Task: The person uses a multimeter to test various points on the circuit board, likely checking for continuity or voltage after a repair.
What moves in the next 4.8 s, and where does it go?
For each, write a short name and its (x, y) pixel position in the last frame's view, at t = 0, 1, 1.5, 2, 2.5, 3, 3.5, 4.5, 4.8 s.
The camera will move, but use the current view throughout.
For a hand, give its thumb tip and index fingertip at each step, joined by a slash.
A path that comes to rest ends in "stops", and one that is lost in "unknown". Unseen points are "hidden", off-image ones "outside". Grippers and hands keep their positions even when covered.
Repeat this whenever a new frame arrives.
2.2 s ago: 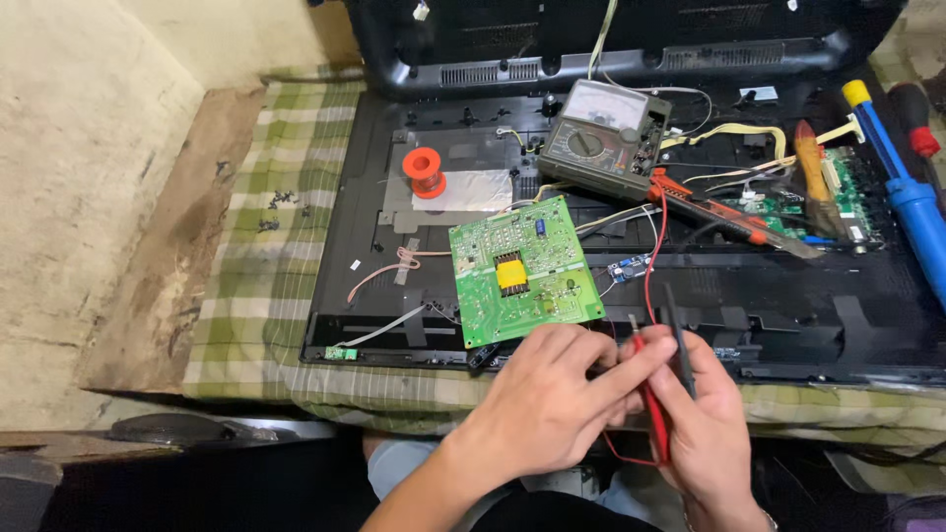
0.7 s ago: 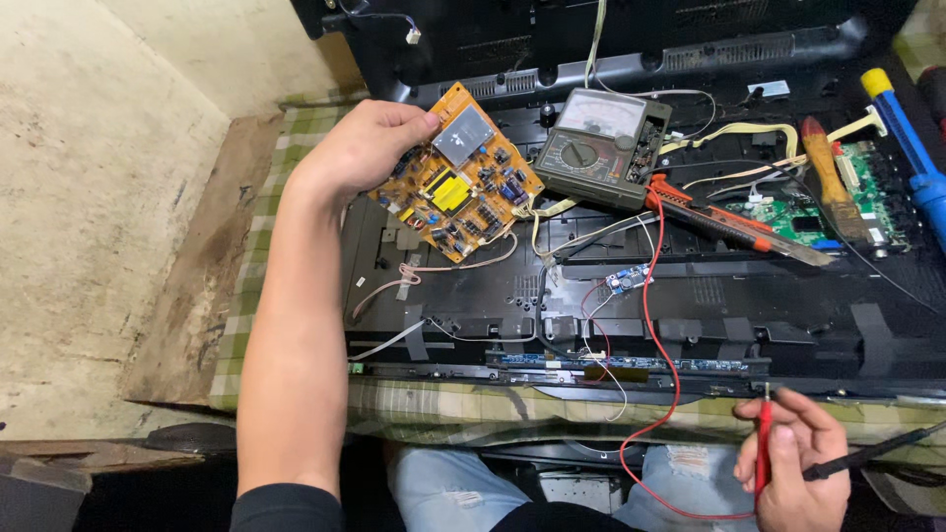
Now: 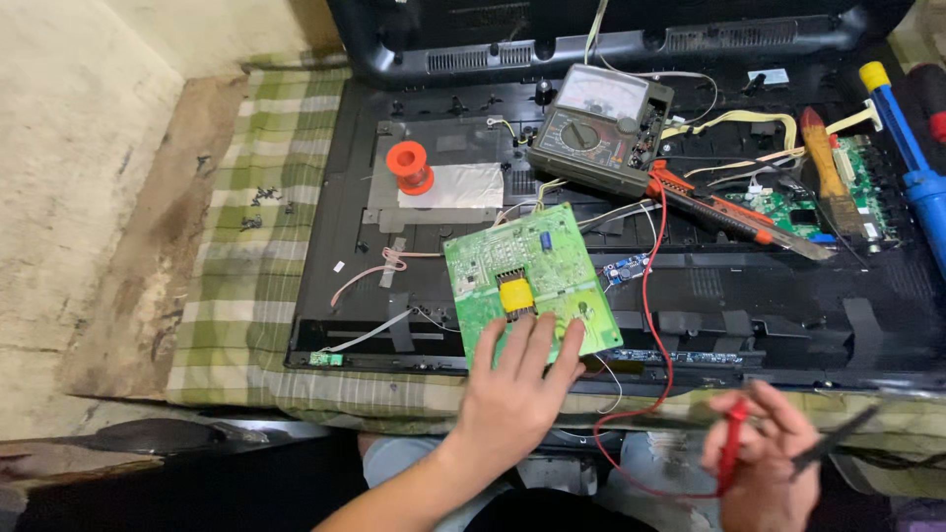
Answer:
red multimeter probe: (730, 443) (434, 260) (426, 239) (434, 299) (425, 293) (435, 291) (441, 286) (446, 285) (448, 283)
black multimeter probe: (832, 439) (757, 263) (710, 153) (718, 139) (569, 239) (549, 258) (548, 258) (562, 254) (563, 250)
left hand: (577, 357)/(575, 326) (459, 270)/(437, 241) (443, 233)/(455, 217) (458, 279)/(457, 268) (444, 273)/(451, 262) (465, 271)/(467, 266) (469, 270)/(469, 269) (478, 270)/(479, 264) (477, 270)/(479, 264)
right hand: (762, 449)/(756, 386) (853, 326)/(852, 336) (724, 157)/(691, 175) (698, 154)/(694, 132) (538, 235)/(525, 217) (523, 259)/(523, 255) (522, 259)/(519, 258) (537, 250)/(532, 250) (536, 252)/(533, 250)

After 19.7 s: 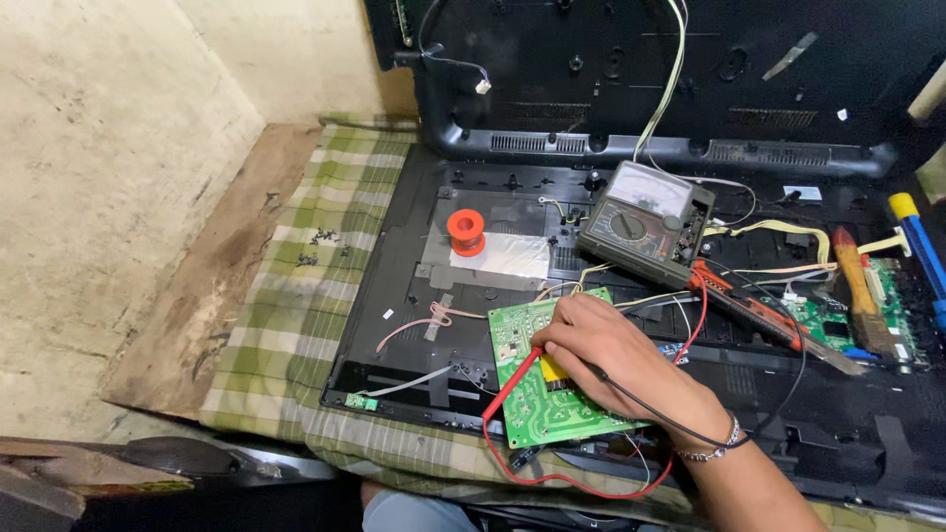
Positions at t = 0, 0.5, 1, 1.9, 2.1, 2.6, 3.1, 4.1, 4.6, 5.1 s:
red multimeter probe: (513, 383) (515, 384) (529, 400) (436, 398) (473, 354) (505, 340) stops
black multimeter probe: (582, 362) (584, 363) (593, 351) (586, 327) (612, 303) (604, 307) (599, 308) (611, 318) (599, 328) (601, 324)
right hand: (545, 348)/(549, 361) (544, 348)/(547, 362) (560, 342)/(557, 354) (563, 323)/(554, 299) (582, 304)/(574, 295) (573, 321)/(575, 319) (571, 322)/(574, 323) (585, 335)/(586, 333) (570, 339)/(571, 336) (574, 336)/(572, 328)

